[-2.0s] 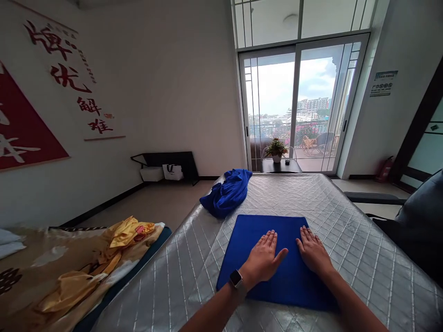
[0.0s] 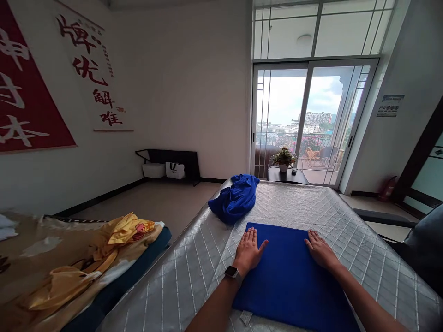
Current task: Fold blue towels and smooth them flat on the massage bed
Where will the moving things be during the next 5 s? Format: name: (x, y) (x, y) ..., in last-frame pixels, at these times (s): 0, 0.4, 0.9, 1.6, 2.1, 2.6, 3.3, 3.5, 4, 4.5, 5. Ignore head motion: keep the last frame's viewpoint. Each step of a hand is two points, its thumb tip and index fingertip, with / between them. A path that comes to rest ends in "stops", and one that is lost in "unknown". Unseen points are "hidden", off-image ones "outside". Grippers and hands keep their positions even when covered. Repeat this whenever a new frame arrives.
left hand: (267, 240)/(257, 229) (267, 241)/(256, 229) (269, 239)/(255, 229) (316, 240)/(306, 230) (299, 236)/(292, 227) (261, 229)/(254, 221) stops

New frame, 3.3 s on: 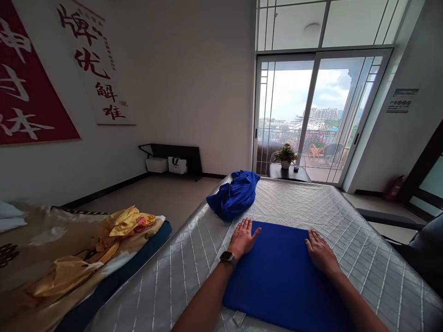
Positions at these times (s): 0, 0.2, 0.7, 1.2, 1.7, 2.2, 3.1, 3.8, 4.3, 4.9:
left hand: (260, 229)/(252, 219) (260, 229)/(251, 219) (260, 229)/(250, 219) (260, 229)/(252, 219) (259, 229)/(251, 220) (259, 228)/(250, 219) (266, 227)/(258, 216) (299, 238)/(292, 227) (264, 230)/(256, 219) (265, 230)/(257, 220)

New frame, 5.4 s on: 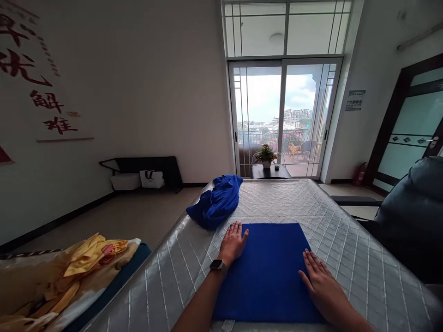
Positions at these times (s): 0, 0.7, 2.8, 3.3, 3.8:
folded blue towel: (269, 268) (269, 268) hidden (296, 247) (289, 166)
left hand: (247, 232)/(242, 223) (307, 268)/(302, 248) unknown

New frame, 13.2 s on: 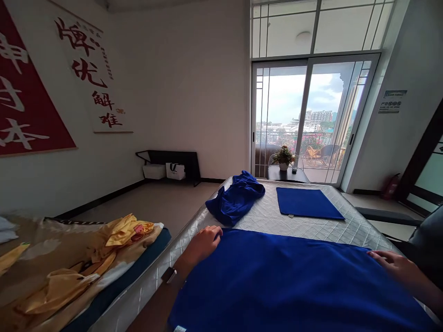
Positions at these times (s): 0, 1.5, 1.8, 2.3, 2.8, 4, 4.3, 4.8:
left hand: (219, 237)/(223, 239) (226, 237)/(225, 228) stops

